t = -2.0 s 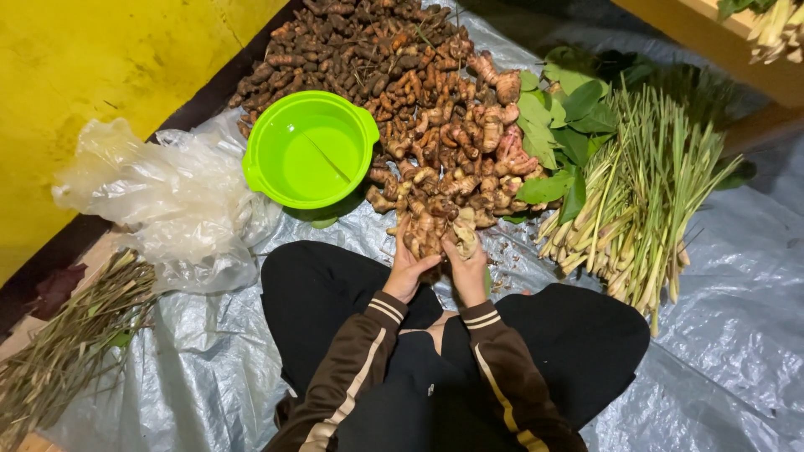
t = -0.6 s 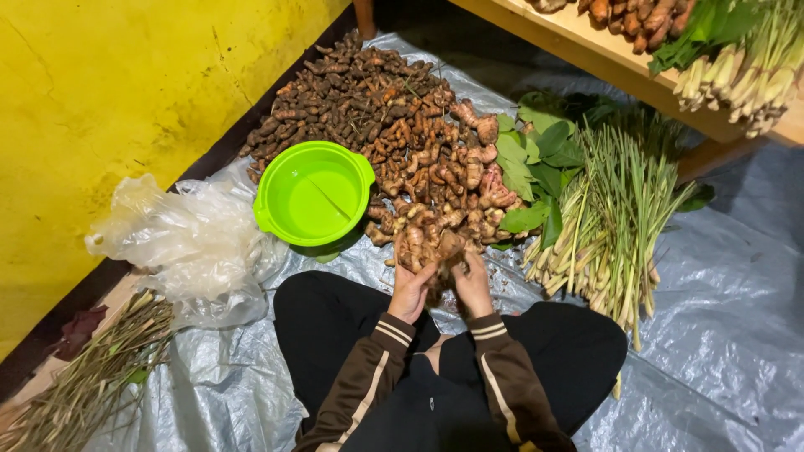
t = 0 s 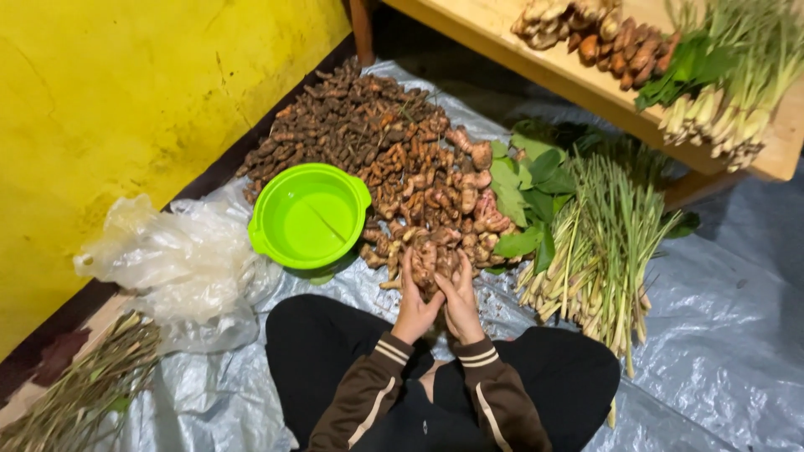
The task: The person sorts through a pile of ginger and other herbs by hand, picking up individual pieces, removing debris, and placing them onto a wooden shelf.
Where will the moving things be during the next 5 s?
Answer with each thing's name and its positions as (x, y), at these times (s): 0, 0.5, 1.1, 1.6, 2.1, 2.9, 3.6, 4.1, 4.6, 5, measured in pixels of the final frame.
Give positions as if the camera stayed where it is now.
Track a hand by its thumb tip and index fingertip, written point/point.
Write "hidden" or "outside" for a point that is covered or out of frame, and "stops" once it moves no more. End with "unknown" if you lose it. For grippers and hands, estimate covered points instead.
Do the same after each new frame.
beige wiping cloth: (454, 292) (456, 299) (456, 299) (456, 299) (456, 299) (456, 299) (448, 287) (459, 264) (477, 260) (441, 241)
long reddish-brown ginger root: (423, 264) (434, 214) (426, 129) (432, 52) outside (472, 18) stops
small brown ginger root: (446, 261) (467, 212) (459, 121) (501, 20) (495, 15) (495, 15) (495, 15) (495, 15) (495, 15) hidden
forked tan ginger root: hidden hidden hidden hidden hidden hidden hidden (409, 233) (424, 234) (420, 246)
left hand: (447, 287)/(409, 245) (446, 234)/(415, 194) (434, 139)/(415, 105) (438, 63)/(419, 41) outside (471, 90)/(467, 65) (418, 266)/(412, 255) (425, 250)/(420, 232) (426, 242)/(423, 228) (429, 259)/(421, 242)
right hand: (438, 272)/(463, 246) (470, 232)/(500, 210) (463, 121)/(481, 105) (501, 26)/(509, 9) (489, 53)/(502, 28) (491, 151)/(493, 137) (448, 288)/(464, 273) (483, 261)/(483, 256) (491, 262)/(491, 250) (444, 249)/(448, 234)

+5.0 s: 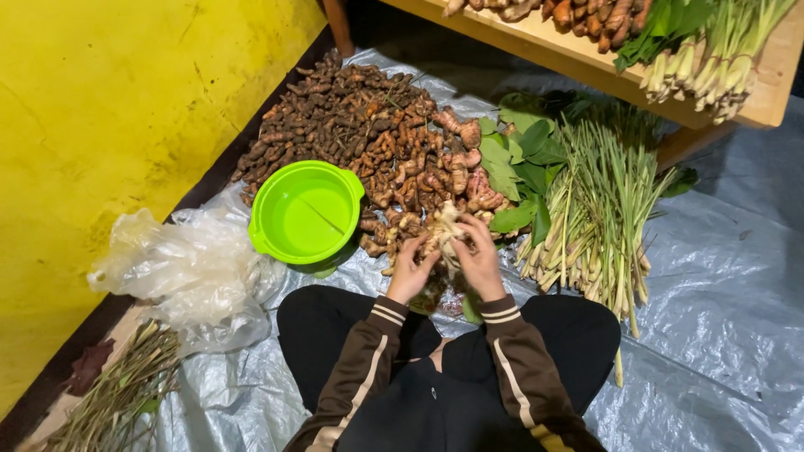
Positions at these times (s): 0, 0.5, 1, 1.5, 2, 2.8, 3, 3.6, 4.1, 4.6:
beige wiping cloth: (448, 232) (444, 255) (460, 254) (455, 258) (452, 247) (435, 278) (439, 267) (453, 244) (461, 247) (450, 259)
forked tan ginger root: (428, 239) (430, 249) (424, 244) (410, 239) (416, 241) (426, 233) (430, 234) (430, 250) (427, 252) (427, 259)
left hand: (438, 251)/(428, 235) (447, 267)/(442, 250) (423, 256)/(413, 235) (414, 253)/(403, 233) (414, 251)/(404, 231) (426, 247)/(422, 222) (426, 246)/(425, 222) (426, 244)/(427, 244) (426, 251)/(421, 239) (418, 247)/(426, 242)
right hand: (452, 240)/(455, 224) (457, 233)/(451, 237) (464, 237)/(485, 222) (460, 260)/(467, 221) (460, 247)/(466, 217) (440, 239)/(440, 224) (449, 238)/(446, 224) (445, 251)/(439, 244) (487, 242)/(483, 229) (435, 244)/(434, 232)

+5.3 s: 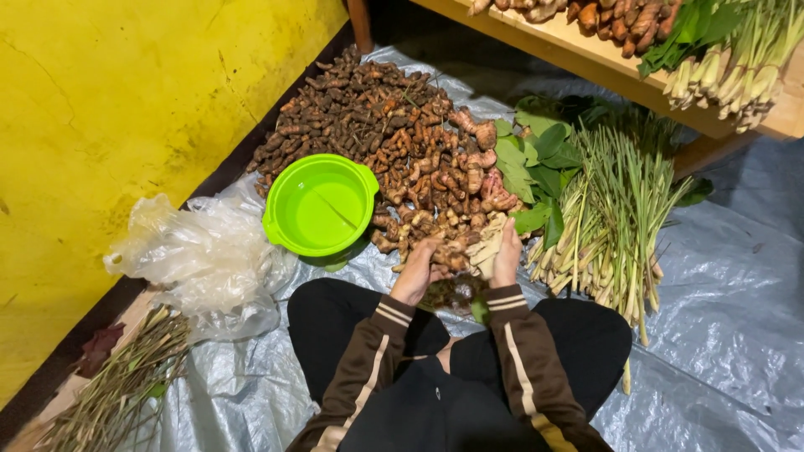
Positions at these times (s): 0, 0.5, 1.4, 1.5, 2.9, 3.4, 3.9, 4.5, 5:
beige wiping cloth: (487, 246) (468, 251) (467, 237) (461, 232) (477, 237) (486, 234) (491, 225) (472, 231) (472, 238)
left hand: (432, 241)/(441, 240) (425, 241)/(436, 238) (451, 264)/(439, 234) (453, 266)/(442, 239) (444, 249)/(435, 236) (452, 257)/(436, 238) (448, 256)/(434, 233) (449, 257)/(439, 237) (445, 251)/(432, 235)
right hand: (515, 219)/(501, 218) (468, 227)/(471, 221) (473, 233)/(473, 214) (454, 235)/(456, 214) (478, 228)/(481, 215) (497, 216)/(490, 212) (505, 221)/(498, 210) (469, 224)/(472, 222) (464, 231)/(471, 225)

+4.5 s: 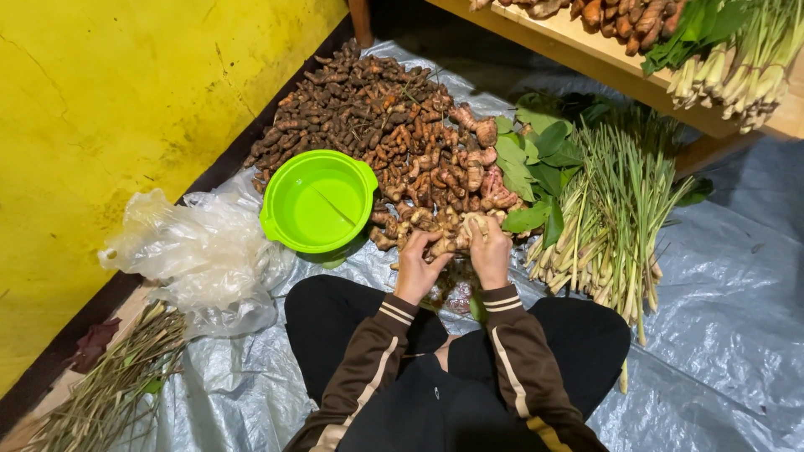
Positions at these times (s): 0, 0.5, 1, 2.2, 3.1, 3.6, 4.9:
beige wiping cloth: (474, 229) (473, 235) (473, 237) hidden (447, 270) (468, 245) (455, 258)
forked tan ginger root: (447, 242) (444, 238) (442, 236) (414, 266) (432, 289) (430, 285) (433, 291)
left hand: (450, 254)/(439, 234) (445, 249)/(432, 232) (432, 229)/(425, 223) (403, 246)/(403, 244) (440, 257)/(434, 243) (434, 253)/(426, 232) (423, 239)/(439, 243)
right hand: (470, 222)/(473, 220) (465, 229)/(472, 222) (466, 237)/(464, 222) (446, 254)/(455, 235) (442, 274)/(432, 253) (479, 254)/(476, 223) (455, 257)/(454, 244)

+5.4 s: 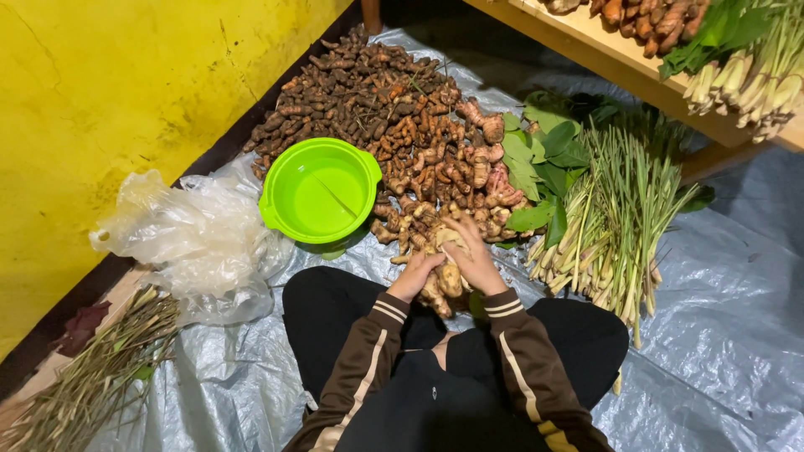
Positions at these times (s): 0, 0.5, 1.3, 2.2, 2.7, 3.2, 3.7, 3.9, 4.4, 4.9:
beige wiping cloth: (450, 237) (473, 229) (468, 229) (457, 231) (468, 220) (464, 227) (490, 212) (487, 221) (478, 220) (473, 222)
large pale yellow ginger root: (448, 270) (452, 275) (451, 266) (444, 252) (450, 243) (445, 231) (455, 230) (446, 225) stops
left hand: (449, 260)/(456, 254) (451, 272)/(459, 260) (444, 270)/(451, 244) (434, 249)/(448, 262) (448, 257)/(449, 269) (448, 241)/(447, 263) (451, 243)/(456, 276) (443, 241)/(449, 263) (442, 239)/(451, 272) (442, 242)/(446, 270)
right hand: (446, 242)/(443, 218) (468, 216)/(466, 209) (462, 232)/(460, 224) (453, 239)/(446, 211) (477, 227)/(472, 208) (467, 235)/(457, 206) (483, 219)/(492, 199) (503, 212)/(491, 195) (473, 224)/(475, 208) (461, 225)/(471, 211)

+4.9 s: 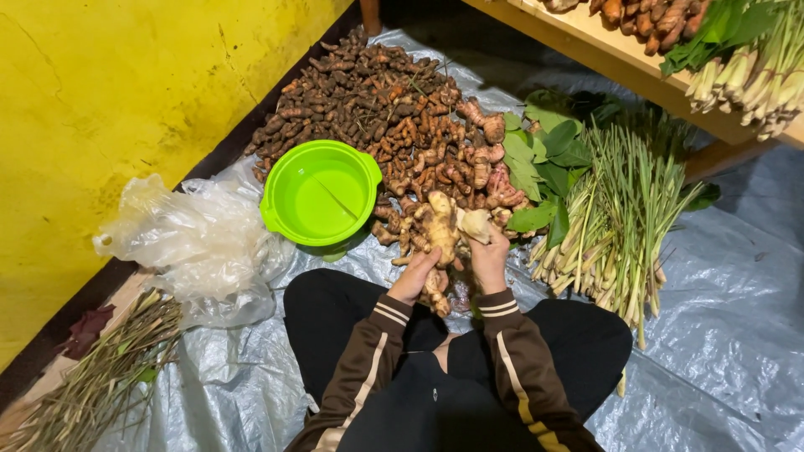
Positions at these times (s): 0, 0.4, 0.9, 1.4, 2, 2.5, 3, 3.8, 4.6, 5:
beige wiping cloth: (474, 225) (482, 218) (465, 228) (475, 229) (454, 247) (437, 262) stops
forked tan ginger root: (436, 291) (437, 296) (437, 294) (437, 297) (444, 278) (453, 232) (451, 177) (493, 23) outside outside
large pale yellow ginger root: (440, 227) (443, 230) (440, 230) (444, 232) (444, 214) (498, 199) (516, 140) outside stops
left hand: (442, 246)/(446, 274) (445, 250)/(454, 274) (444, 248)/(453, 277) (445, 250)/(456, 268) (448, 244)/(439, 230) (437, 194)/(449, 201) (442, 169)/(427, 172) (484, 35)/(467, 35) (479, 22)/(465, 15) (481, 20)/(478, 13)
right hand: (461, 228)/(470, 215) (471, 222)/(479, 207) (464, 220)/(467, 212) (484, 221)/(481, 217) (456, 239)/(468, 218) (498, 219)/(504, 202) (511, 173)/(532, 150) outside (512, 23)/outside outside

